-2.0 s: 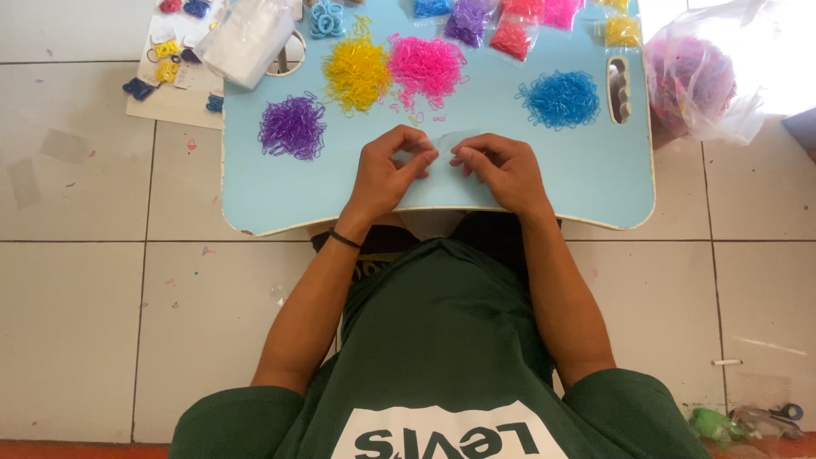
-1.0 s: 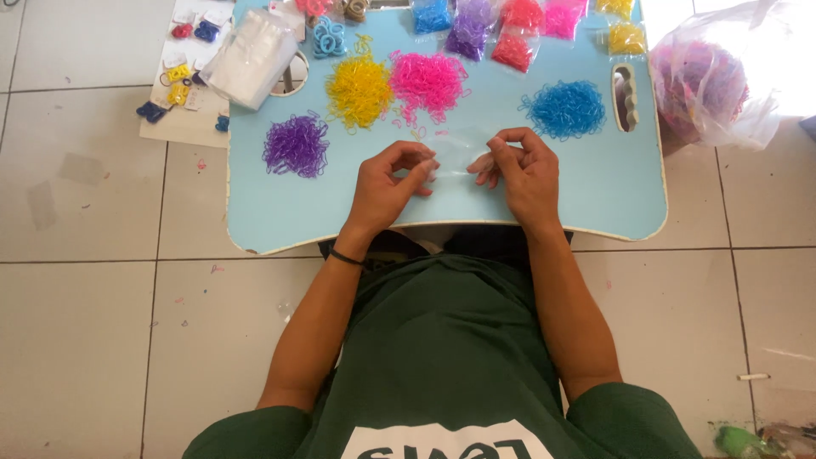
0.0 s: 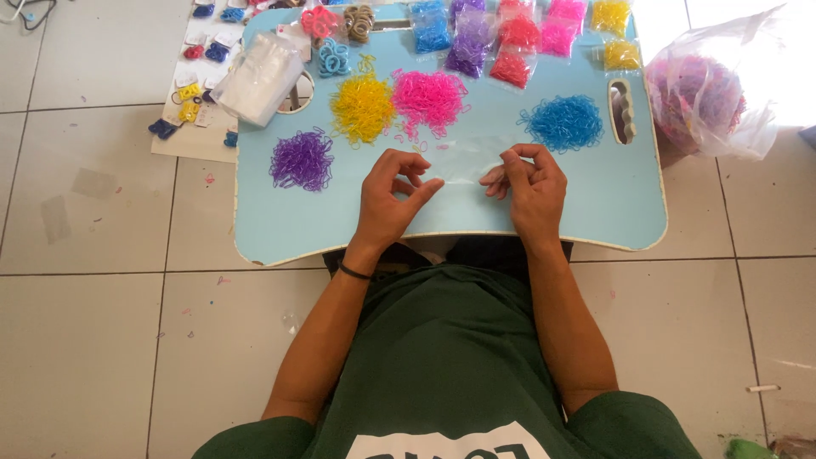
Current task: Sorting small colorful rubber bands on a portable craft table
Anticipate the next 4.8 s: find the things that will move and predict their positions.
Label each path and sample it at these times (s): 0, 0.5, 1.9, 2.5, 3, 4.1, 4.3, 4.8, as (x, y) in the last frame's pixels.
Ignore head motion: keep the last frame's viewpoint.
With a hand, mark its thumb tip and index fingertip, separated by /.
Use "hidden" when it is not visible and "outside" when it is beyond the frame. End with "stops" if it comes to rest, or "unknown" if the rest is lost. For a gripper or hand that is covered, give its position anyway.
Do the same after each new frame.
small clear plastic bag: (469, 162) (471, 165) (468, 165) (465, 166) (465, 166) (445, 151) (456, 126) (452, 92)
left hand: (441, 180)/(426, 165) (445, 185)/(439, 177) (445, 186)/(437, 177) (435, 178)/(421, 163) (438, 180)/(432, 172) (433, 171)/(429, 173) (441, 134)/(436, 133) (428, 93)/(426, 100)
right hand: (508, 152)/(505, 153) (510, 154)/(506, 155) (512, 153)/(505, 156) (505, 155)/(501, 158) (503, 158)/(499, 161) (465, 140)/(464, 141) (482, 117)/(478, 121) (476, 83)/(480, 96)

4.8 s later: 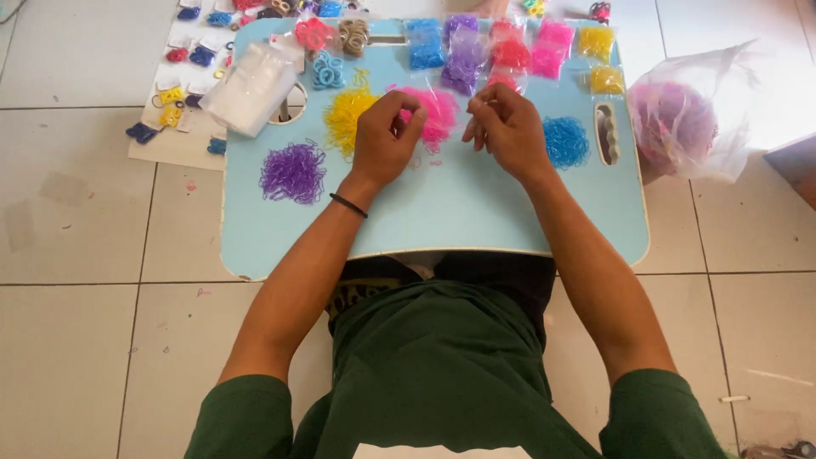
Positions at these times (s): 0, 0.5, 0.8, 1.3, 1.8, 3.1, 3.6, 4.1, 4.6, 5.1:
small clear plastic bag: (446, 107) (452, 74) (446, 54) (448, 59) (451, 53) (456, 65) (437, 46) (431, 55) (442, 67) (447, 78)
left hand: (423, 107)/(421, 113) (430, 68)/(426, 80) (422, 54)/(422, 63) (424, 61)/(424, 64) (435, 70)/(427, 76) (455, 82)/(455, 73) (419, 50)/(416, 52) (423, 50)/(416, 61) (436, 64)/(434, 59) (440, 70)/(429, 75)
right hand: (470, 99)/(474, 111) (478, 76)/(476, 90) (472, 59)/(473, 76) (472, 52)/(472, 68) (477, 50)/(484, 44) (440, 89)/(460, 70) (431, 94)/(445, 52) (438, 78)/(434, 73) (448, 66)/(447, 65) (456, 59)/(455, 58)

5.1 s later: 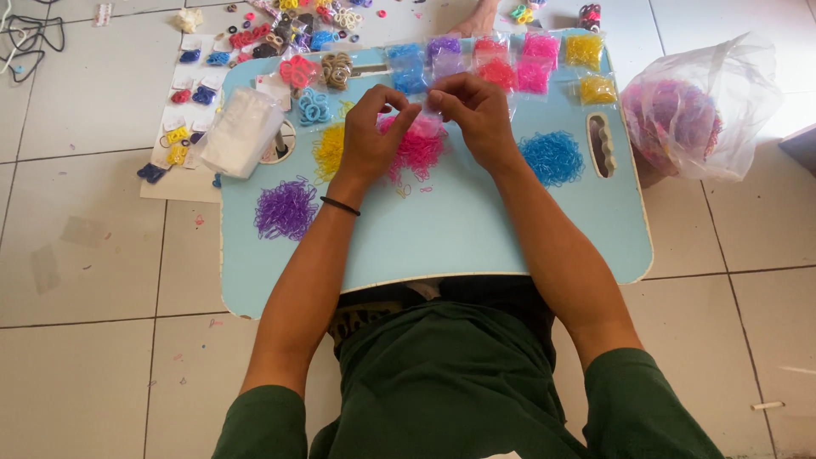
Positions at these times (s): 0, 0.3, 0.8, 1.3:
small clear plastic bag: (426, 112) (433, 103) (421, 90) (427, 103)
left hand: (417, 107)/(407, 111) (424, 111)/(420, 100) (402, 94)/(401, 85) (420, 103)/(414, 93)
right hand: (434, 94)/(433, 92) (447, 83)/(447, 84) (446, 78)/(434, 81) (437, 85)/(434, 86)

